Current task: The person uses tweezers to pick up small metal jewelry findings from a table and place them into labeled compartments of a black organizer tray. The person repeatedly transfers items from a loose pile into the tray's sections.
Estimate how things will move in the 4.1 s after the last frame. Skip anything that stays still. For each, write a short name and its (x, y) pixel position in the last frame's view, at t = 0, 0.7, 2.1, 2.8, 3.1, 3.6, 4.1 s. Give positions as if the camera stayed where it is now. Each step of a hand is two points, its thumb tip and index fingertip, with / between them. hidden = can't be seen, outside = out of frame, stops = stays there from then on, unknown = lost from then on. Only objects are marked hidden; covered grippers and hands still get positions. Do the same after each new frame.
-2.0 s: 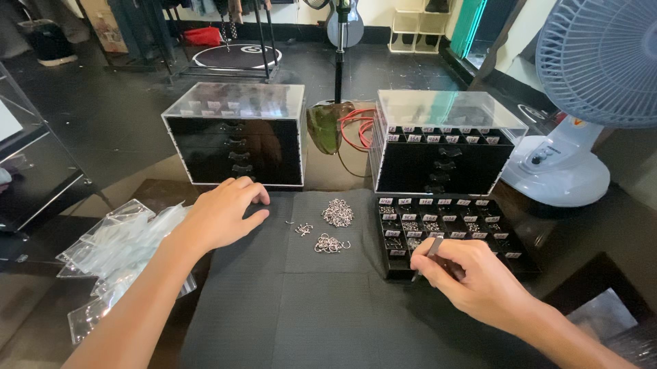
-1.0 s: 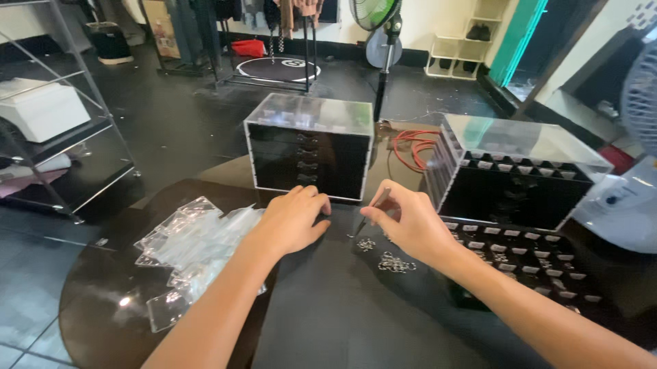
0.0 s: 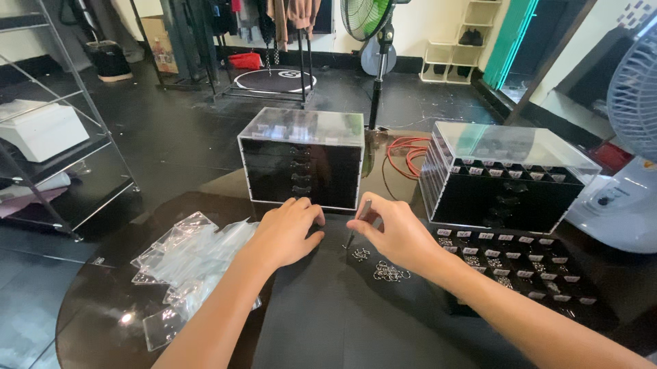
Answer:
metal tweezers: (357, 223) (539, 238) (546, 242) (542, 244) (542, 244) (549, 241) (552, 241)
small curved metal barbell: (345, 248) (499, 255) (507, 256) hidden hidden hidden hidden
right hand: (355, 225)/(360, 225) (529, 238)/(535, 243) (534, 242)/(541, 246) (532, 243)/(540, 248) (531, 243)/(537, 247) (536, 240)/(543, 245) (541, 238)/(548, 243)

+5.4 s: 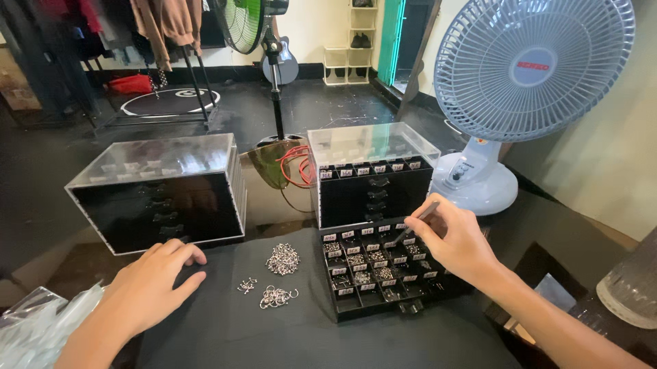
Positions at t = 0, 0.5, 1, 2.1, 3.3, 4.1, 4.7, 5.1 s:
metal tweezers: (416, 223) (337, 242) (261, 257) (415, 223) (257, 257) (402, 214) (422, 228) (342, 254)
right hand: (409, 222)/(415, 226) (328, 247)/(338, 248) (257, 262)/(261, 259) (410, 222)/(416, 226) (253, 264)/(257, 264) (400, 212)/(404, 213) (416, 228)/(422, 232) (329, 261)/(336, 260)

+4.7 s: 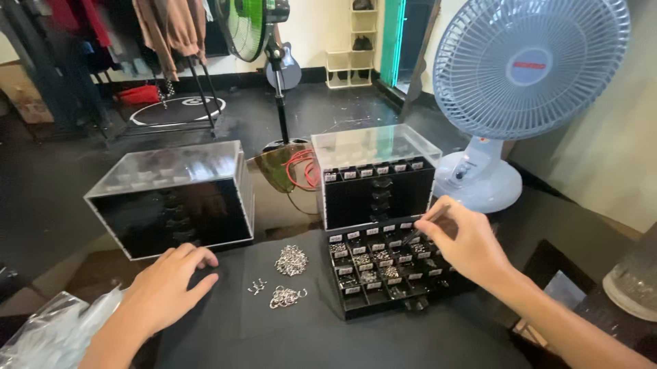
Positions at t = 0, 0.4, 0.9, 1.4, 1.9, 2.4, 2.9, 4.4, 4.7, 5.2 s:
metal tweezers: (426, 224) (347, 251) (266, 257) (268, 256) (360, 229) (424, 222) (398, 226) (383, 216) (416, 220) (324, 246)
right hand: (420, 225)/(427, 228) (335, 258)/(342, 257) (261, 260)/(268, 258) (264, 258)/(269, 260) (350, 227)/(355, 225) (417, 222)/(427, 225) (393, 226)/(396, 224) (379, 212)/(384, 212) (408, 223)/(416, 227) (313, 257)/(322, 256)

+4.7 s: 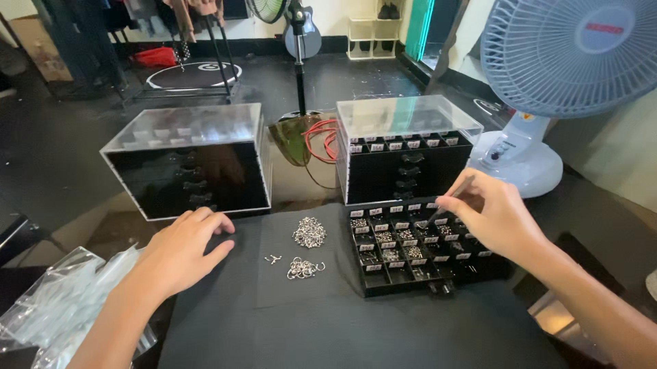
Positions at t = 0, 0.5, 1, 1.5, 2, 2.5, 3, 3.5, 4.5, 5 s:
metal tweezers: (450, 200) (352, 219) (273, 231) (275, 229) (274, 230) (274, 229) (274, 229) (272, 232) (456, 207) (319, 238)
right hand: (441, 202)/(449, 207) (340, 230)/(350, 230) (268, 234)/(274, 235) (269, 232)/(277, 232) (269, 234)/(276, 235) (266, 235)/(274, 235) (268, 235)/(276, 236) (270, 236)/(274, 236) (446, 209)/(457, 213) (311, 244)/(311, 239)

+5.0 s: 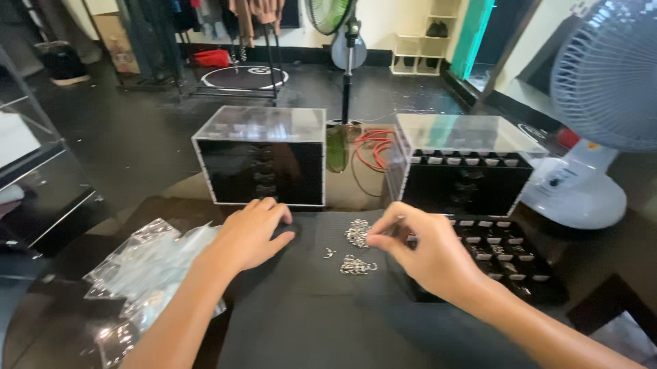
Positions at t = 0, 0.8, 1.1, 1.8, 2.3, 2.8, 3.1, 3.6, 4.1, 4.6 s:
metal tweezers: (382, 236) (338, 230) (336, 233) (505, 216) (485, 218) (339, 231) (334, 231) (374, 209) (501, 223) (410, 224)
right hand: (373, 241)/(374, 235) (333, 234)/(337, 231) (332, 235)/(337, 234) (497, 215)/(502, 215) (477, 217)/(488, 219) (333, 237)/(338, 230) (332, 235)/(332, 232) (360, 213)/(359, 209) (494, 224)/(497, 228) (398, 232)/(407, 232)

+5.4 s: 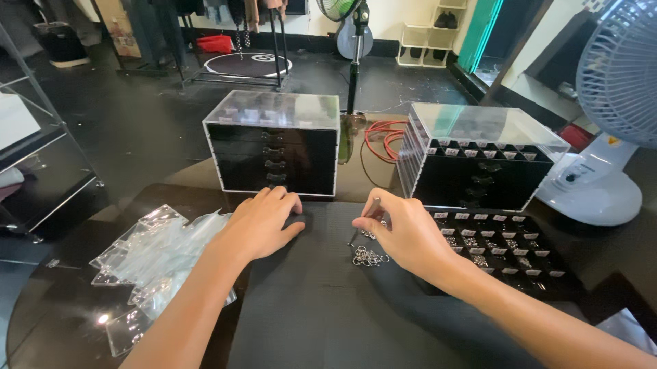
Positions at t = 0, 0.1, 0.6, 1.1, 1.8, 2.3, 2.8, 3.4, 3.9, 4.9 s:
metal tweezers: (363, 220) (370, 216) (529, 217) (505, 219) (407, 244) (510, 214) (533, 226) (401, 241) (402, 239) (536, 223)
silver horseshoe ring: (385, 258) (385, 258) (385, 258) (385, 258) (384, 262) (483, 234) hidden hidden hidden hidden
right hand: (359, 225)/(364, 225) (364, 221)/(371, 220) (524, 216)/(532, 221) (497, 219)/(501, 218) (401, 246)/(404, 244) (494, 220)/(499, 216) (517, 233)/(530, 239) (395, 246)/(401, 241) (397, 243)/(400, 242) (525, 223)/(534, 228)

